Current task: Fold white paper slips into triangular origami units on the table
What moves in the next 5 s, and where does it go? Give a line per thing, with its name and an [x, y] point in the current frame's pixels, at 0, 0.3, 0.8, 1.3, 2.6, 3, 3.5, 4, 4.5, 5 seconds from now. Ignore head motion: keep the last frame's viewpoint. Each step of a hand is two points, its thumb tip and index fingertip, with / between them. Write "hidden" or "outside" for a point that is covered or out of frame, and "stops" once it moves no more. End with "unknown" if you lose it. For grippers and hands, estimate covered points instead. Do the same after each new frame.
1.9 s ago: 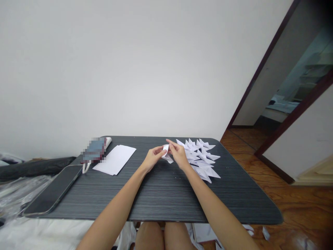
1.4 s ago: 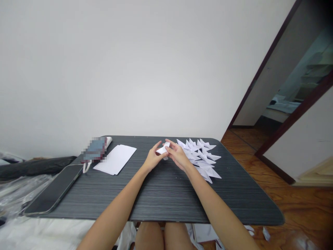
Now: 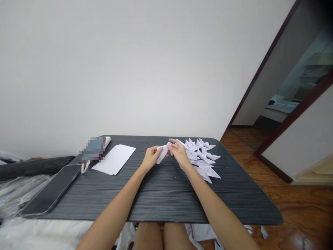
white folded origami paper: [163, 152] [165, 147] [166, 147] [166, 147] [166, 145] [166, 142] stops
left hand: [163, 148]/[167, 148] [163, 149]/[166, 144] [164, 152]/[169, 146] [163, 152]/[160, 136] [156, 145]/[158, 143] [156, 145]/[158, 143] [158, 144]/[155, 144] [155, 144]/[156, 143] [155, 144]/[158, 147] [158, 146]/[159, 145]
right hand: [168, 146]/[169, 140] [171, 143]/[171, 138] [172, 144]/[173, 141] [172, 148]/[172, 150] [175, 143]/[172, 142] [176, 142]/[175, 141] [173, 142]/[174, 143] stops

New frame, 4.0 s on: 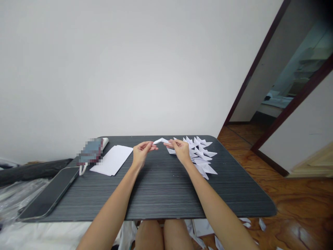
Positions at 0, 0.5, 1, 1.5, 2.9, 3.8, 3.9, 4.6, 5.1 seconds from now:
white folded origami paper: [162, 140] [162, 142] [162, 141] [161, 142] [165, 145] [166, 147] stops
left hand: [152, 143]/[153, 142] [152, 143]/[155, 147] [155, 146]/[156, 144] [154, 146]/[155, 148] [157, 151]/[164, 146] [158, 147]/[161, 143] [158, 147]/[161, 143] [156, 145]/[157, 142] [157, 147]/[159, 145]

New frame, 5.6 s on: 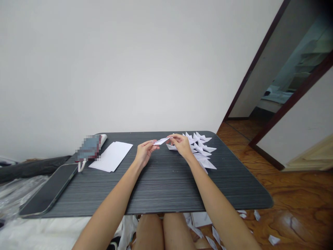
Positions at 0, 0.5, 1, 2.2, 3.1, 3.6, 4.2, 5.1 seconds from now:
left hand: [156, 142]/[157, 141] [154, 140]/[156, 142] [152, 140]/[152, 137] [154, 144]/[154, 147] [158, 146]/[159, 142] [155, 143]/[158, 142] [163, 148]/[162, 140] [160, 150]/[162, 145]
right hand: [170, 138]/[168, 137] [171, 137]/[170, 135] [170, 137]/[169, 136] [170, 139]/[170, 141] [163, 146]/[158, 145] [165, 146]/[158, 141] [164, 144]/[164, 135] [169, 143]/[166, 143]

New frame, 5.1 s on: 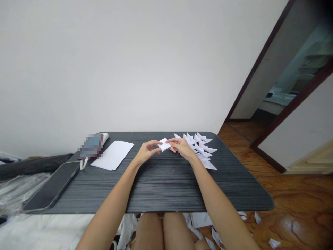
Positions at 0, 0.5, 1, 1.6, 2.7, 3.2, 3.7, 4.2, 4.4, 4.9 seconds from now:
left hand: [161, 150]/[163, 145] [162, 150]/[164, 140] [162, 148]/[164, 142] [159, 144]/[161, 142] [160, 145]/[159, 145] [163, 146]/[165, 142] [164, 148]/[167, 146] [163, 146]/[165, 143] [163, 146]/[161, 137] [166, 150]/[165, 139]
right hand: [170, 143]/[166, 143] [168, 146]/[164, 141] [166, 148]/[162, 142] [166, 144]/[165, 140] [169, 142]/[171, 143] [167, 144]/[170, 145] [165, 146]/[170, 147] [167, 144]/[167, 147] [168, 144]/[168, 146] [164, 147]/[166, 147]

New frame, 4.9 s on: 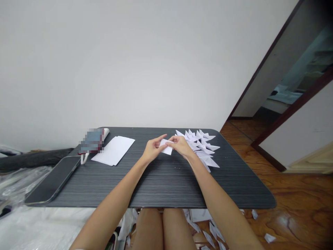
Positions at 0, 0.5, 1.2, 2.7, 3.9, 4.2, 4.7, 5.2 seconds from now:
white folded origami paper: [166, 147] [169, 142] [167, 140] [166, 143] [166, 139] [163, 139] stops
left hand: [168, 146]/[167, 135] [164, 146]/[168, 140] [163, 141]/[166, 139] [160, 142]/[164, 140] [164, 144]/[168, 141] [162, 144]/[166, 137] [158, 138]/[160, 139] [166, 142]/[166, 138]
right hand: [166, 143]/[168, 144] [172, 139]/[171, 138] [171, 140]/[166, 139] [170, 139]/[169, 141] [164, 139]/[160, 137] [164, 140]/[159, 134] [168, 139]/[161, 135] [168, 142]/[160, 136]

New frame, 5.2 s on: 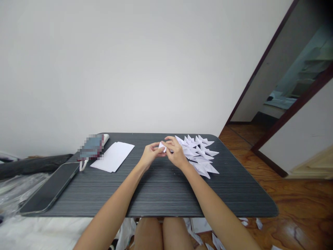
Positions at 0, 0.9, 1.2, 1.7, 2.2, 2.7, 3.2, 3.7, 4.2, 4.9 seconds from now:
white folded origami paper: [162, 147] [166, 152] [166, 150] [162, 149] [163, 149] [164, 150] [163, 150] [163, 153] [164, 152] [164, 149]
left hand: [165, 148]/[165, 144] [167, 149]/[167, 155] [171, 153]/[169, 154] [163, 150]/[164, 145] [163, 151]/[164, 146] [161, 147]/[162, 146] [163, 155]/[164, 151] [164, 157]/[166, 152] [164, 157]/[165, 155] [164, 155]/[164, 151]
right hand: [167, 148]/[159, 142] [166, 145]/[164, 149] [167, 144]/[166, 148] [164, 148]/[161, 149] [164, 149]/[161, 150] [168, 145]/[164, 146] [169, 154]/[166, 151] [168, 156]/[167, 157] [168, 155]/[168, 155] [167, 153]/[167, 153]

